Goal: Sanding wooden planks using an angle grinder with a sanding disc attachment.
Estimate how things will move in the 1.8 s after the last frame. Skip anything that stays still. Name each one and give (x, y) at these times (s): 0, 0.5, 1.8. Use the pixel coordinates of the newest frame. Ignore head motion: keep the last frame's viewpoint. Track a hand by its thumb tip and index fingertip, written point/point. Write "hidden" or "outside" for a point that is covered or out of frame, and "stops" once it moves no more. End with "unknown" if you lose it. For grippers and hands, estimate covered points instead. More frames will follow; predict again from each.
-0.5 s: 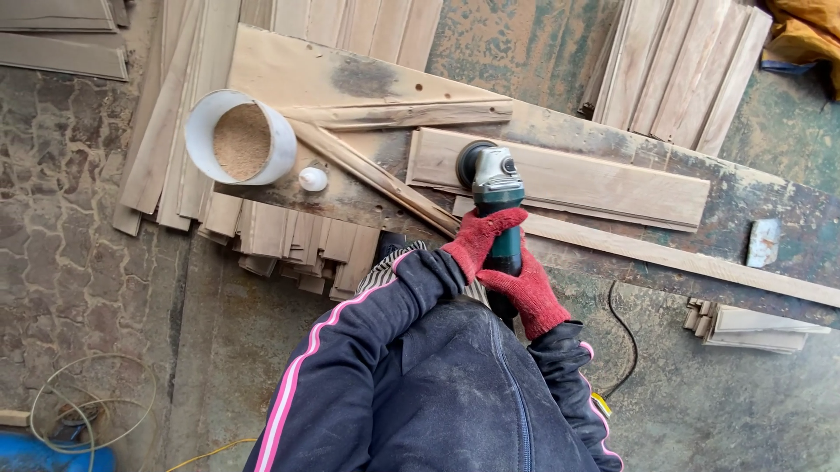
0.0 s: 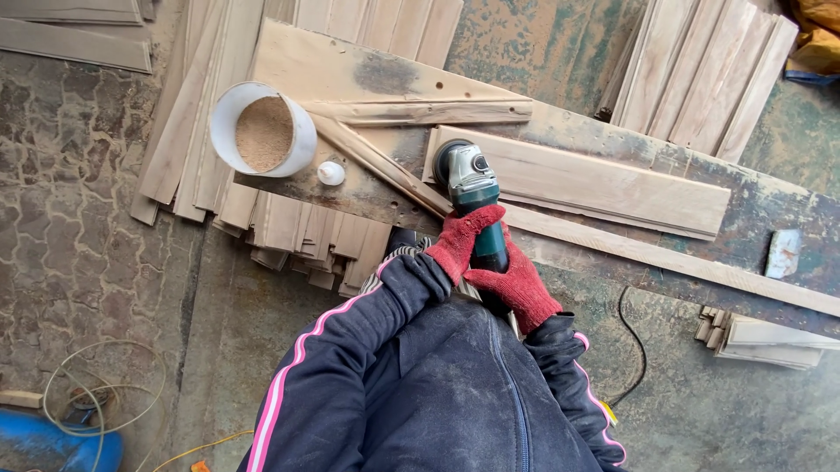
teal angle grinder with sanding disc: (475, 201) (565, 221) (543, 205)
left hand: (507, 208)/(494, 207) (588, 233)/(570, 228) (577, 217)/(557, 215)
right hand: (453, 277)/(478, 254) (528, 281)/(549, 274) (512, 270)/(532, 260)

